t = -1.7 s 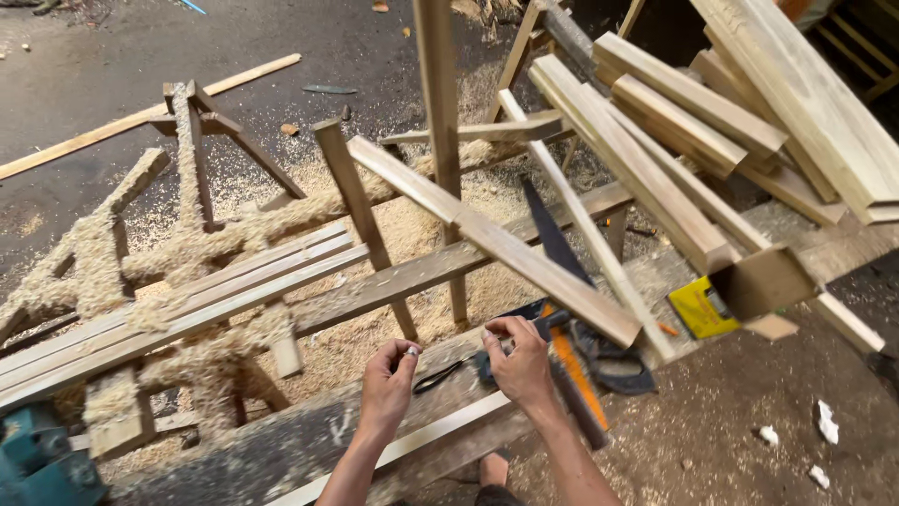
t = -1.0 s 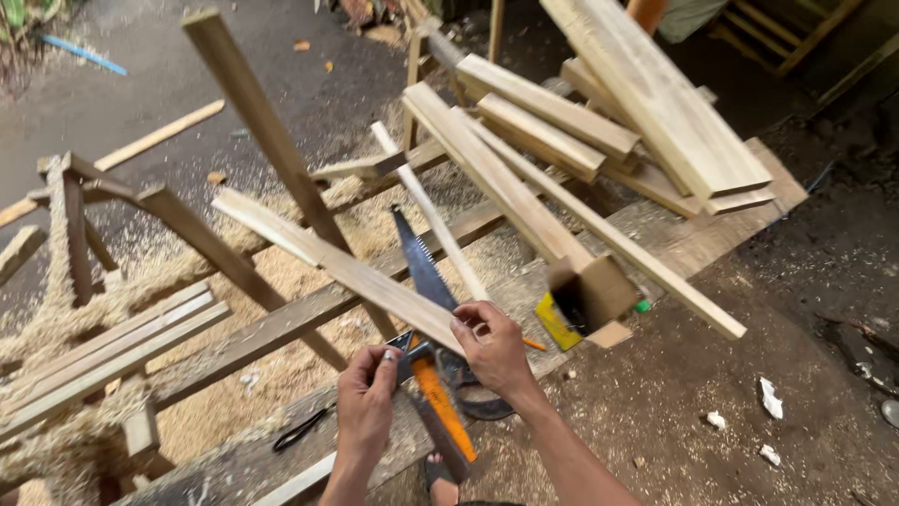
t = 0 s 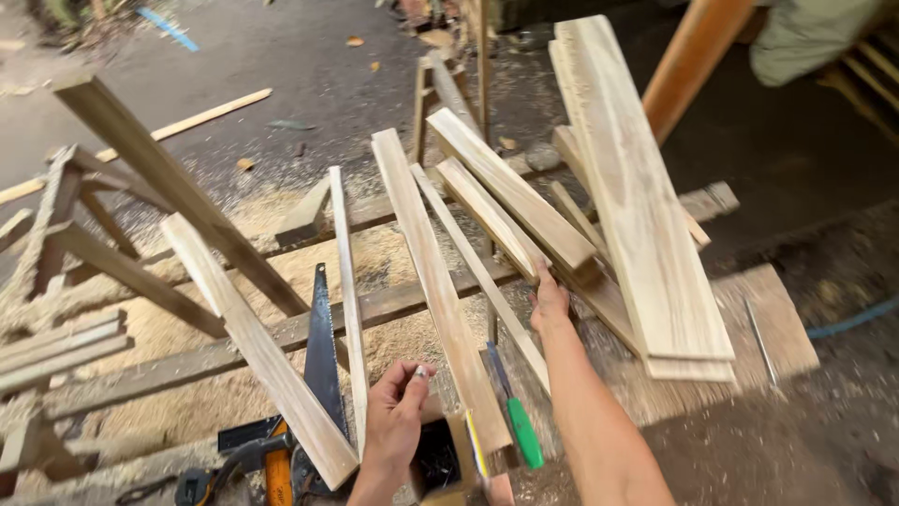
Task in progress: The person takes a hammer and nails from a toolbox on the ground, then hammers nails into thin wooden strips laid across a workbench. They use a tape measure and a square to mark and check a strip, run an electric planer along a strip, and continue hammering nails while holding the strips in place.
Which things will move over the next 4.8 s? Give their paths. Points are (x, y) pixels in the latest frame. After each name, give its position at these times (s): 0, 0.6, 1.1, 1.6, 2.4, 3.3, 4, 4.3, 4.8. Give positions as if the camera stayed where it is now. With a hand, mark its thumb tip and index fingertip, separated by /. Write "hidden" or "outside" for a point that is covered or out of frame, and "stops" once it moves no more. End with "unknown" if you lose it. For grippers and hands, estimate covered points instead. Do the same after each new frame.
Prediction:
short pale wooden board: (494, 215) (472, 231) (171, 450) (122, 453) (102, 408) outside (206, 378) (182, 400) (182, 400)
short brownish wooden board: (487, 222) (464, 240) (169, 454) (124, 455) (163, 389) (163, 389) (163, 389) (149, 404) outside
short tan wooden board: (482, 228) (459, 248) (162, 467) (113, 469) hidden hidden (78, 447) stops
left hand: (424, 375)/(434, 377) (389, 369)/(394, 368) (191, 494)/(220, 439) outside/(132, 505) outside outside outside outside outside
right hand: (539, 252)/(544, 263) (509, 291)/(502, 298) outside/(287, 476) (163, 483)/(182, 478) (126, 448)/(160, 427) outside (187, 424)/(220, 393) (140, 435)/(171, 421) outside

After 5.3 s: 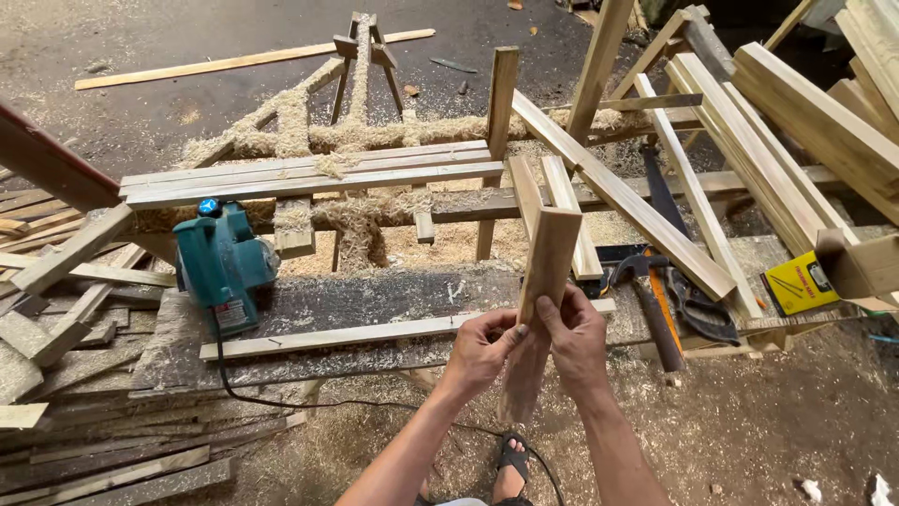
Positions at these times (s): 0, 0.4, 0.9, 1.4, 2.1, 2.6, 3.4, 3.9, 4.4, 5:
long thin wooden strip with nails: (407, 329) (407, 329) (407, 329) (444, 323) (437, 208) (360, 232) (266, 231) (269, 224) (272, 222) (253, 229)
short brownish wooden board: (539, 312) (547, 314) (624, 329) (548, 334) (487, 265) (411, 275) (333, 270) (337, 264) stops
left hand: (523, 329)/(531, 320) (527, 334)/(535, 326) (479, 320)/(474, 297) (428, 334)/(407, 324) (441, 220)/(414, 208) (373, 245)/(351, 232) (291, 234)/(273, 213) (292, 233)/(273, 217) (296, 228)/(274, 223) (297, 230)/(262, 217)
right hand: (541, 300)/(538, 289) (549, 303)/(544, 295) (641, 326)/(628, 310) (553, 326)/(545, 301) (503, 232)/(483, 239) (413, 236)/(403, 240) (326, 222)/(320, 236) (321, 222)/(319, 236) (320, 221)/(316, 234) (314, 219)/(310, 232)

